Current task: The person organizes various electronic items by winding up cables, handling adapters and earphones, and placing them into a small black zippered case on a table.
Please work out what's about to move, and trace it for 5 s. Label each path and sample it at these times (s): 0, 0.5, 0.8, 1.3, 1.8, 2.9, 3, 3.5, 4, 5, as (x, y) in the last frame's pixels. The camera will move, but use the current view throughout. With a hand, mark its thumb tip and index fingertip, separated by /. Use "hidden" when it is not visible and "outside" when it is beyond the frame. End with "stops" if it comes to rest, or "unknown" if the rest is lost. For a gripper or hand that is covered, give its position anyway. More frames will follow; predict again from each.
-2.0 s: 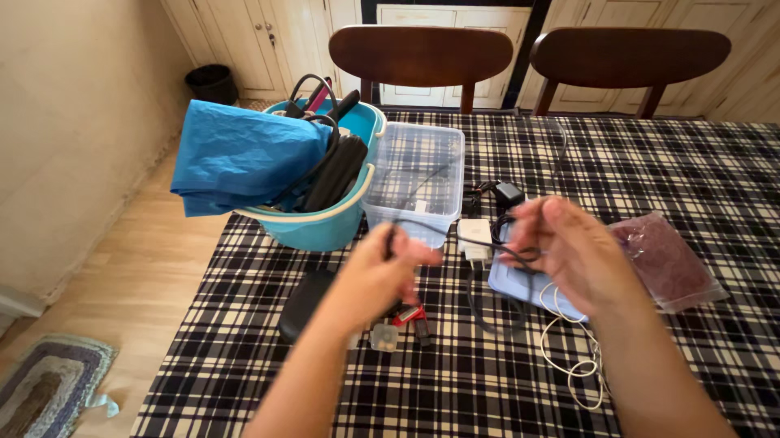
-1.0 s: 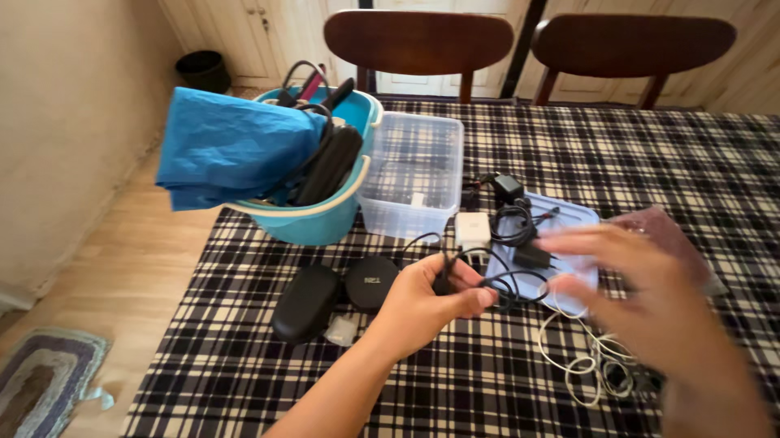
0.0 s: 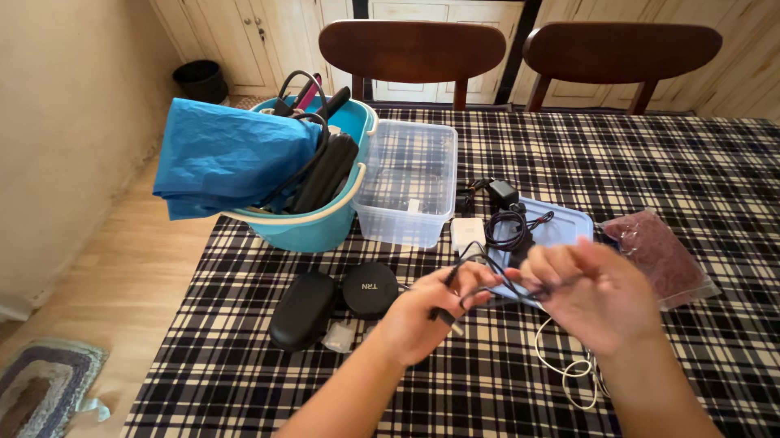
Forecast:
black USB cable: (487, 277) (534, 279) (410, 306) (471, 301) (468, 322) (458, 333) (458, 333) (478, 242) (489, 228) (465, 271)
black oval zippered case: (302, 310) (302, 310) (302, 310) (302, 310) (302, 310) (302, 310) (279, 333) (305, 327) stops
left hand: (459, 298)/(459, 298) (366, 239)/(376, 264) (383, 252)/(406, 275) (393, 327)/(401, 316) (388, 257)/(382, 253) (343, 291)/(341, 286) (349, 306)/(349, 282) (472, 218)/(470, 202) (482, 242)/(496, 265) (317, 181)/(335, 199)
right hand: (585, 229)/(591, 274) outside/(745, 182) (654, 205)/(627, 197) (518, 262)/(503, 259) (500, 263)/(489, 264) (463, 277)/(454, 269) (460, 276)/(450, 265) (488, 242)/(496, 234) (498, 235)/(482, 197) (690, 255)/(701, 262)

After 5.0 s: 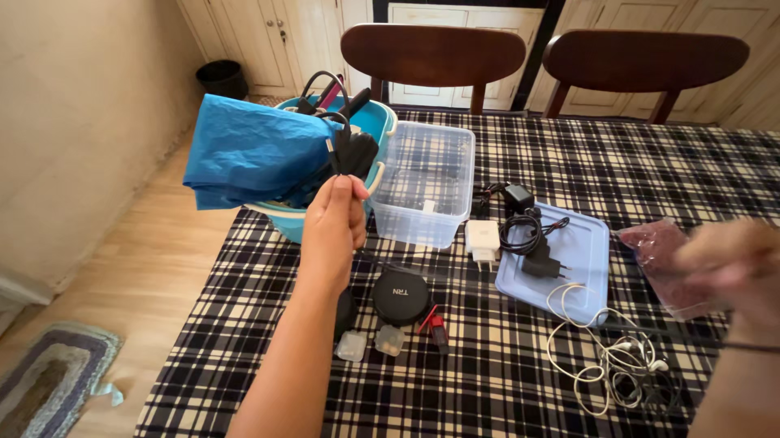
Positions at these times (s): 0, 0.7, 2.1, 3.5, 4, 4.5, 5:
black USB cable: (487, 274) (509, 240) (492, 249) (545, 251) (467, 207) (644, 245) (724, 291)
pink bubble wrap pouch: (664, 262) (664, 262) (664, 262) (664, 262) (664, 262) (664, 262) (693, 248)
left hand: (344, 179)/(360, 197) (495, 230)/(523, 239) (518, 284)/(505, 259) (513, 302)/(514, 245) (473, 227)/(486, 238) (645, 267)/(633, 252) (709, 300)/(691, 292)
right hand: (720, 266)/(731, 274) (520, 201)/(522, 209) (513, 253)/(504, 254) (545, 236)/(535, 232) (514, 252)/(496, 273) (725, 330)/(722, 330) (712, 308)/(723, 308)

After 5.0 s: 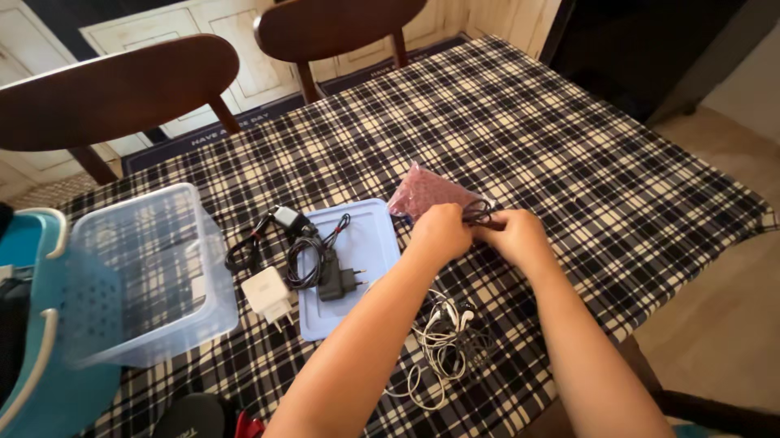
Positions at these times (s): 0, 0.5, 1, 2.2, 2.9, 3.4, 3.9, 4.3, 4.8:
black USB cable: (477, 213) (467, 210) (440, 198) outside (235, 387) outside (300, 416) (328, 401) (376, 232)
pink bubble wrap pouch: (433, 197) (434, 198) (426, 210) (413, 232) stops
left hand: (470, 227)/(459, 225) (466, 223)/(454, 221) (453, 210)/(451, 210) outside (269, 411)/(262, 421) outside outside outside/(329, 408) (297, 261)/(294, 254)
right hand: (475, 233)/(483, 227) (483, 227)/(484, 221) (468, 222)/(464, 223) (294, 383)/(267, 384) outside (320, 401)/(279, 349) outside/(276, 417) (337, 397)/(330, 383) (359, 202)/(356, 195)

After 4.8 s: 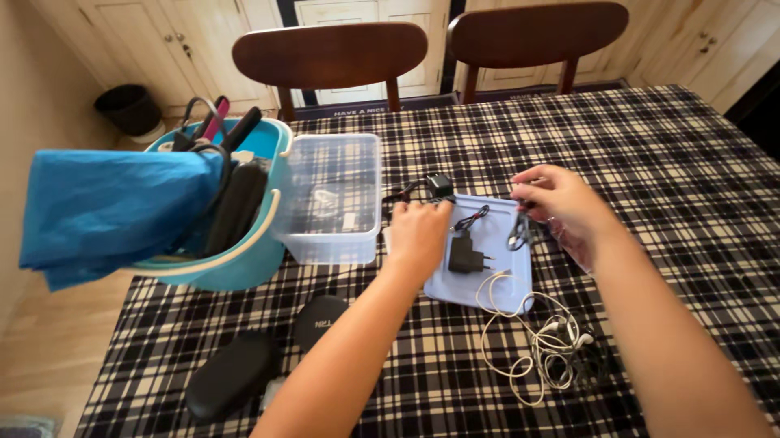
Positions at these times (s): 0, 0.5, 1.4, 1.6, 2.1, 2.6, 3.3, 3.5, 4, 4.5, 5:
black USB cable: (522, 223) (502, 232) stops
white earphones: (534, 338) (534, 338) (559, 329) (561, 323) (496, 324) (508, 302) (482, 314) (487, 314) (487, 336) (464, 340) (484, 325)
dark gray earphones: (575, 359) (575, 359) (570, 306) (562, 275) (494, 326) (514, 319) (496, 318) (497, 305) (493, 316) (444, 312) (382, 279)
black charger with coiled cord: (462, 247) (453, 227) stops
left hand: (440, 226)/(441, 219) (455, 265)/(475, 246) (572, 338)/(566, 304) (547, 304)/(524, 248) (462, 276)/(474, 289) (368, 318)/(367, 304) (468, 315)/(473, 302) (444, 323)/(456, 305) (490, 368)/(471, 299) (428, 303)/(421, 264) (347, 255)/(330, 220)
right hand: (520, 190)/(516, 184) (541, 303)/(546, 288) (584, 254)/(587, 260) (584, 256)/(587, 257) (523, 317)/(505, 290) (526, 279)/(512, 278) (500, 341)/(494, 314) (524, 312)/(519, 311) (518, 325)/(507, 320) (482, 334)/(472, 308) (485, 313)/(464, 306)

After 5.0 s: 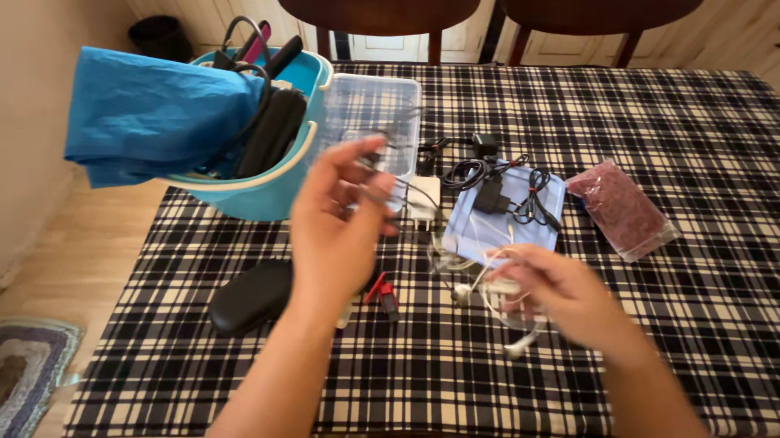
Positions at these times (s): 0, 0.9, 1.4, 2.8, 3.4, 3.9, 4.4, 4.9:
white earphones: (502, 292) (498, 277) (515, 268) (527, 290) (503, 267) (524, 269) (509, 234) (528, 232)
dark gray earphones: (420, 213) (409, 237) (435, 262) (430, 256) (433, 246) (413, 242) (424, 265) (421, 289)
left hand: (390, 182)/(376, 146) (399, 215)/(392, 180) (417, 240)/(424, 216) (384, 237)/(394, 213) (370, 241)/(376, 216) (401, 234)/(410, 211) (424, 270)/(436, 251) (437, 299)/(435, 270)
right hand: (511, 271)/(490, 263) (494, 280)/(490, 263) (596, 199)/(585, 201) (540, 256)/(530, 262) (680, 198)/(676, 209) (417, 304)/(408, 284) (567, 117)/(569, 121) (605, 136)/(609, 145)

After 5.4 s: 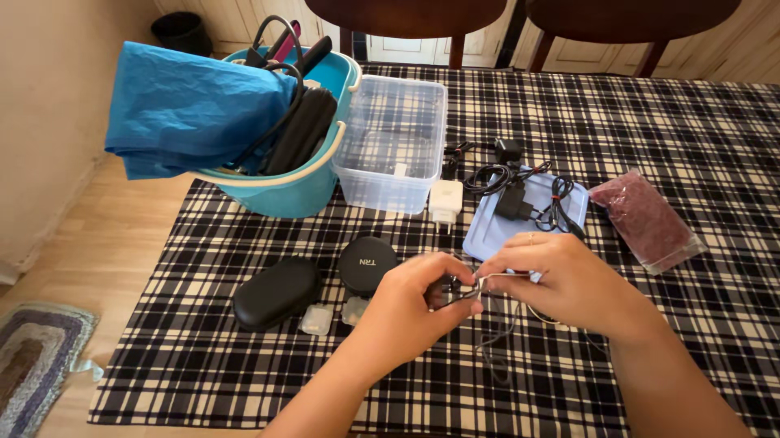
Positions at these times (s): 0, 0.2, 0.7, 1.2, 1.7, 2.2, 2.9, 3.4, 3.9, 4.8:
white earphones: (506, 282) (493, 277) (649, 252) (684, 251) (668, 274) (692, 286) (679, 275) (655, 276) (646, 334) (639, 199)
dark gray earphones: (475, 310) (475, 298) (435, 307) (423, 286) (445, 289) (419, 284) (453, 270) stops
left hand: (479, 310)/(466, 284) (480, 308)/(467, 291) (444, 320)/(412, 286) (575, 299)/(593, 277) (474, 192)/(481, 195) (406, 229)/(397, 239) (545, 207)/(540, 203) (508, 130)/(514, 142) (595, 261)/(586, 258) (407, 94)/(411, 110)
right hand: (488, 291)/(482, 278) (492, 277)/(486, 271) outside/(756, 178) outside outside outside (779, 227)/(744, 233) (706, 271)/(706, 293) (631, 290)/(643, 296) (716, 224)/(688, 243)

